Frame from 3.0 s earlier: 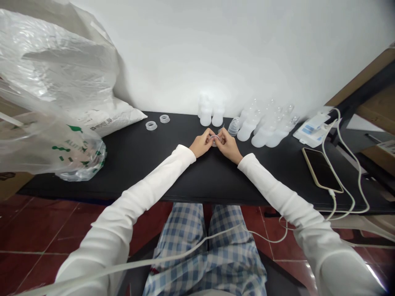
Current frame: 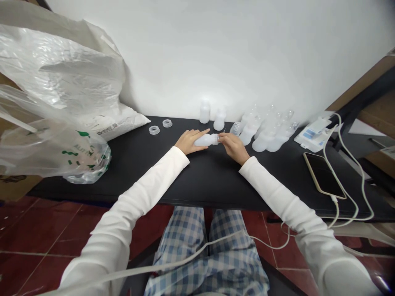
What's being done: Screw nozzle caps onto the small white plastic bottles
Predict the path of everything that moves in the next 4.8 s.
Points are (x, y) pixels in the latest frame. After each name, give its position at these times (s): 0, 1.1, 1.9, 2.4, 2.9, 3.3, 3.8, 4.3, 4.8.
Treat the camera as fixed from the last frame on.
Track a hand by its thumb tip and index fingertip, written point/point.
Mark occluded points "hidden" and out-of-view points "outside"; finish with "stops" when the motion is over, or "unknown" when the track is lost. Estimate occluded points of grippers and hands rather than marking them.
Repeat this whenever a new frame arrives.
translucent screw ring: (215, 139) (214, 141) (214, 142) (214, 142) (216, 146) (215, 145) (212, 131) (212, 132) (213, 134)
clear nozzle tip: (220, 139) (220, 141) (219, 142) (220, 142) (220, 145) (221, 147) (219, 129) (217, 129) (218, 133)
left hand: (206, 147)/(208, 129) (205, 148)/(208, 132) (207, 152)/(210, 136) (207, 151)/(209, 135) (208, 147)/(213, 136) (207, 149)/(210, 137) (205, 138)/(202, 128) stops
right hand: (221, 140)/(216, 143) (218, 144)/(217, 139) (220, 144)/(215, 148) (216, 147)/(218, 142) (215, 143)/(221, 150) (213, 150)/(217, 144) (227, 126)/(224, 124) (222, 127)/(227, 124) (223, 137)/(222, 129)

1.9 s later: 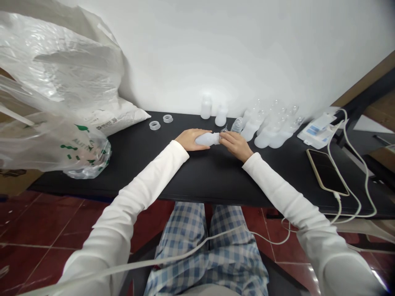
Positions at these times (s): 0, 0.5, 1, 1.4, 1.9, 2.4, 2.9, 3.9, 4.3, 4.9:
small white plastic bottle: (206, 139) (206, 138) (209, 141) (208, 141) (205, 130) (204, 131) (205, 132) (212, 139) (212, 139) (218, 134)
translucent screw ring: (216, 138) (216, 138) (218, 142) (217, 141) (214, 127) (213, 127) (214, 130) (222, 137) (221, 138) (225, 128)
clear nozzle tip: (221, 138) (221, 138) (222, 141) (222, 143) (220, 125) (219, 125) (220, 129) hidden hidden hidden
clear plastic cover cap: hidden hidden hidden hidden (237, 123) (238, 124) (231, 127) (227, 137) (226, 136) (231, 124)
left hand: (209, 148)/(212, 132) (208, 147)/(210, 131) (209, 143)/(214, 132) (209, 146)/(212, 133) (206, 134)/(203, 124) (206, 135)/(203, 125) (206, 137)/(205, 125) (213, 145)/(215, 131) (216, 147)/(216, 133) (223, 142)/(217, 130)
right hand: (222, 140)/(217, 144) (217, 143)/(220, 138) (217, 138)/(223, 146) (214, 146)/(218, 140) (229, 121)/(227, 120) (223, 123)/(229, 119) (225, 132)/(224, 125) (222, 125)/(222, 135) (224, 128)/(223, 134) (224, 116)/(226, 124)

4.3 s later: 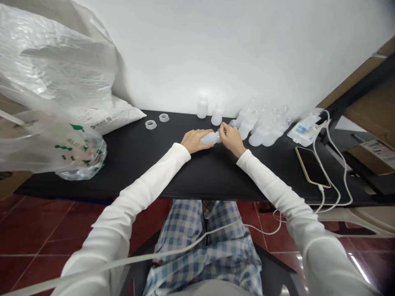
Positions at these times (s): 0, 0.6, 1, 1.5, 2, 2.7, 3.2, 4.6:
small white plastic bottle: (209, 138) (215, 133) (218, 132) (249, 140) (247, 134) stops
translucent screw ring: (218, 136) (221, 127) (217, 127) hidden hidden hidden hidden hidden
translucent screw ring: (151, 124) (151, 124) (151, 124) (151, 124) (151, 124) (188, 129) (217, 133) (214, 130)
clear nozzle tip: (225, 135) (225, 135) (225, 135) (225, 135) (225, 135) (224, 136) (220, 134) (215, 132)
clear plastic cover cap: (222, 135) (227, 123) (216, 124) (257, 126) hidden hidden hidden hidden
left hand: (213, 145)/(213, 132) (220, 140)/(214, 129) (225, 153)/(225, 135) (219, 146)/(219, 140) (199, 124)/(191, 114) (161, 127)/(152, 122) (214, 124)/(217, 131) (213, 131)/(211, 132)
right hand: (221, 128)/(219, 133) (221, 116)/(223, 123) (212, 130)/(218, 119) (249, 129)/(260, 118) (251, 123)/(260, 111) (222, 139)/(219, 132) (219, 139)/(218, 136) (212, 131)/(214, 130)

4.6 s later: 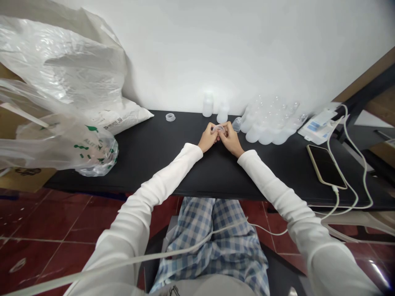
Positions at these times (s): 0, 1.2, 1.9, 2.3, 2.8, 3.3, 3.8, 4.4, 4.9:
translucent screw ring: (218, 129) (220, 131) (217, 132) (217, 131) (217, 131) (217, 132) (216, 132) (220, 128) (236, 120)
clear nozzle tip: (220, 131) (220, 133) (217, 133) (217, 133) (217, 135) (218, 135) (219, 132) (225, 131) (238, 126)
left hand: (218, 130)/(216, 130) (220, 131)/(217, 134) (217, 135)/(215, 133) (220, 135)/(216, 131) (218, 131)/(216, 131) (219, 132)/(216, 134) (220, 129)/(216, 129) (212, 125)/(211, 119) (225, 118)/(220, 114)

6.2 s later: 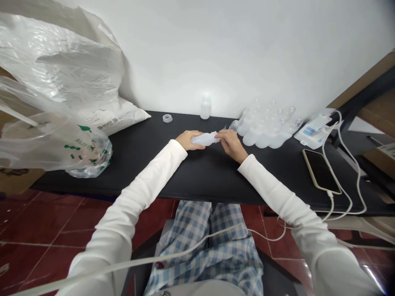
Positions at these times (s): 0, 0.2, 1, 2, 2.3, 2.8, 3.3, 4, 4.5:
small white plastic bottle: (202, 140) (202, 139) (203, 140) (206, 140) (208, 139) (202, 127) (197, 124) (201, 130) (201, 136)
translucent screw ring: (214, 137) (214, 138) (215, 139) (216, 141) (217, 140) (211, 124) (205, 119) (211, 128) (212, 135)
clear nozzle tip: (219, 137) (220, 137) (220, 140) (222, 142) (220, 134) (218, 123) (209, 115) (218, 126) (219, 135)
clear plastic cover cap: (234, 126) (234, 126) (234, 126) (234, 126) (234, 126) (233, 127) (226, 128) (229, 125) (221, 134)
left hand: (204, 148)/(207, 136) (204, 148)/(207, 134) (205, 147)/(211, 132) (201, 142)/(212, 132) (202, 138)/(214, 131) (200, 132)/(203, 120) (196, 129)/(196, 115) (200, 134)/(203, 122) (204, 142)/(208, 128)
right hand: (221, 139)/(214, 138) (220, 138)/(216, 135) (218, 142)/(216, 138) (214, 146)/(216, 139) (217, 135)/(219, 146) (231, 125)/(231, 118) (223, 126)/(226, 119) (231, 125)/(232, 118) (217, 141)/(216, 131)

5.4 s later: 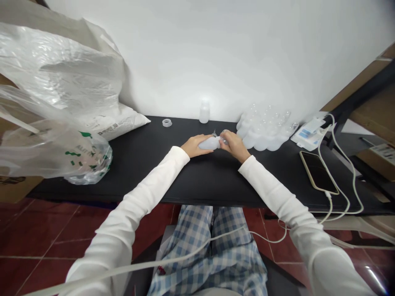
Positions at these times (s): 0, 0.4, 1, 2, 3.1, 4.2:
small white plastic bottle: (209, 144) (213, 140) (233, 138) (239, 134) stops
translucent screw ring: (218, 142) (222, 135) hidden hidden hidden hidden
translucent screw ring: (167, 123) (167, 123) (167, 123) (167, 123) (167, 122) (216, 139)
clear nozzle tip: (214, 134) (214, 134) (214, 134) (211, 136) (212, 145) (220, 139)
clear plastic cover cap: (223, 141) (229, 133) (238, 125) hidden hidden hidden
left hand: (211, 150)/(212, 135) (215, 147)/(214, 134) (212, 144)/(213, 135) (212, 138)/(210, 135) (173, 127)/(169, 118) (220, 142)/(220, 134)
right hand: (217, 138)/(218, 138) (222, 129)/(224, 133) (229, 130)/(237, 116) (219, 140)/(213, 137) (213, 145)/(211, 143) (216, 139)/(222, 135)

